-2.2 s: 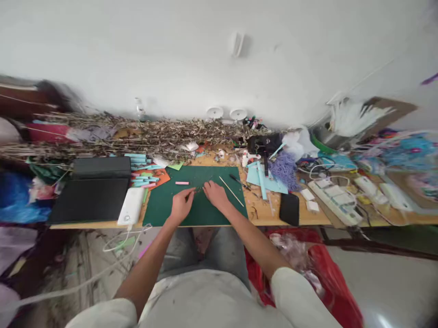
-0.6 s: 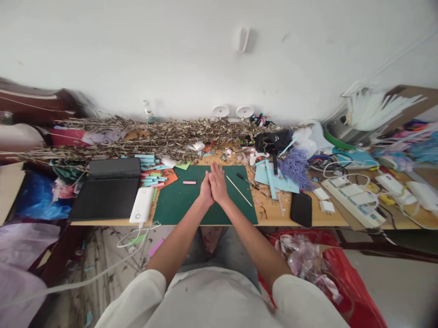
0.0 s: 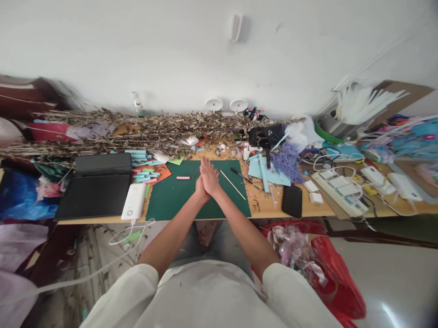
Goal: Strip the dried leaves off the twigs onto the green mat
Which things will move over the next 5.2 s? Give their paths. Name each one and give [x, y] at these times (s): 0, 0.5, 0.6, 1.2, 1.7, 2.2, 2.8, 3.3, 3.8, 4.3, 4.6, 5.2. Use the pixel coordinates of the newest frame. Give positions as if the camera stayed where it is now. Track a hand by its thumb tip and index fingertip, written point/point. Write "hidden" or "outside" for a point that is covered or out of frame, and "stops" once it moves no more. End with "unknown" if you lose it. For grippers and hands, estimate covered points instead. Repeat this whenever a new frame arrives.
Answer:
left hand: [204, 170]/[210, 163] [197, 170]/[206, 162] [195, 172]/[204, 164] [200, 168]/[207, 162] [196, 166]/[203, 157] [201, 166]/[210, 160] [195, 166]/[204, 157] [200, 167]/[208, 161] unknown
right hand: [201, 169]/[201, 158] [195, 171]/[197, 159] [197, 175]/[198, 164] [204, 167]/[206, 156] [197, 169]/[198, 156] [205, 166]/[211, 153] [199, 164]/[203, 152] [205, 164]/[212, 153] [203, 167]/[207, 155] stops

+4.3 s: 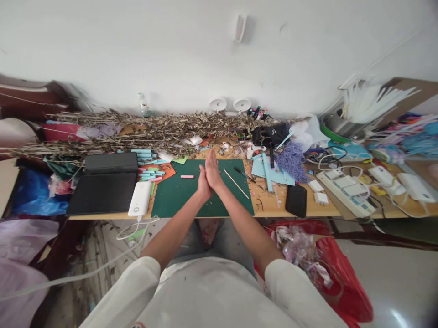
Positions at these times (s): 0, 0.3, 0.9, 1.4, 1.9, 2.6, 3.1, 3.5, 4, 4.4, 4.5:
clump of dried leaves: hidden hidden hidden hidden [205, 180] [214, 184] [216, 186] [213, 183] stops
left hand: [200, 165]/[211, 157] [200, 165]/[210, 156] [197, 165]/[206, 157] [199, 167]/[214, 162] [198, 167]/[211, 163] [213, 184]/[213, 182] stops
right hand: [207, 165]/[212, 153] [206, 165]/[209, 152] [205, 167]/[209, 155] [211, 160]/[212, 150] [210, 175]/[208, 167] [216, 186]/[216, 184] [216, 187]/[213, 182] [217, 185]/[214, 180] [216, 186]/[215, 185] [218, 185]/[216, 177] [216, 186]/[214, 178]

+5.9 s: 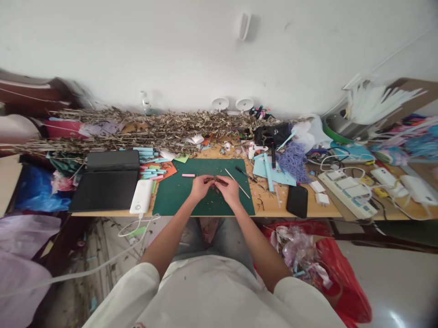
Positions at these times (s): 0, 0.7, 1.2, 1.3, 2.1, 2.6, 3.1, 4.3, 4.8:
left hand: [214, 183]/[215, 180] [216, 182]/[216, 177] [207, 182]/[210, 178] [207, 182]/[212, 177] [204, 195]/[207, 183] [198, 186]/[203, 180] [202, 179]/[206, 179] [203, 169]/[213, 162] [202, 168]/[211, 161]
right hand: [217, 183]/[216, 178] [216, 182]/[215, 179] [220, 183]/[217, 182] [220, 183]/[216, 182] [229, 178]/[223, 176] [220, 180]/[218, 177] [215, 178]/[212, 179] [202, 172]/[202, 159] [203, 172]/[205, 157]

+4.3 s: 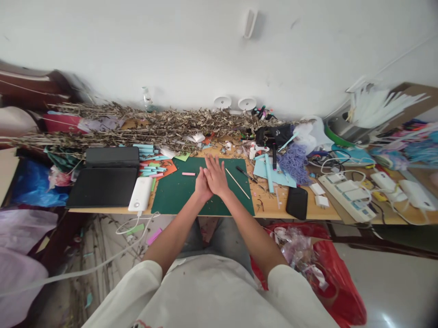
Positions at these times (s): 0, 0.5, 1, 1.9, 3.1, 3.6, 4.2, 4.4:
right hand: [203, 171]/[202, 157] [204, 170]/[206, 155] [204, 167]/[209, 152] [209, 166]/[216, 151] [211, 164]/[220, 150] unknown

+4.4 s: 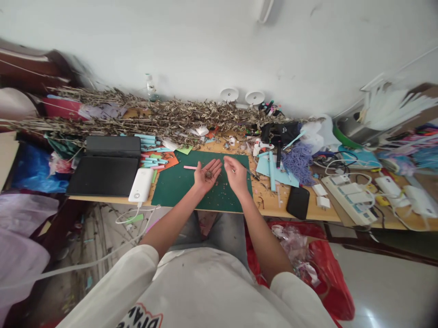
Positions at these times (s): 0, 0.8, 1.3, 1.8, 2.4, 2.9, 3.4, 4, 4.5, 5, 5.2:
clump of dried leaves: [208, 175] [213, 172] [219, 176] [216, 177] [217, 177] [197, 177] [212, 177] [214, 177] stops
left hand: [200, 161]/[214, 157] [201, 151]/[217, 145] [209, 150]/[219, 144] [212, 198]/[213, 175] [219, 195]/[215, 174] [205, 214]/[210, 203] [209, 191]/[211, 180] unknown
right hand: [225, 163]/[223, 155] [217, 174]/[212, 171] [221, 174]/[216, 170] [229, 190]/[228, 186] [226, 181]/[222, 177] [211, 214]/[218, 198] [215, 183]/[218, 172] [218, 169]/[217, 153] [225, 158]/[229, 141] [224, 158]/[227, 145] [220, 173]/[219, 166]

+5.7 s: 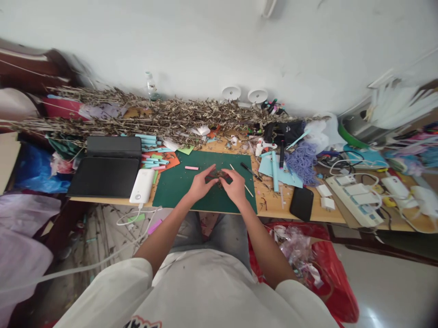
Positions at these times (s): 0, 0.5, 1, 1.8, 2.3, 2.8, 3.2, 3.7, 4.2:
clump of dried leaves: [219, 174] [220, 179] [221, 179] stops
left hand: [217, 180]/[217, 167] [220, 178]/[220, 174] stops

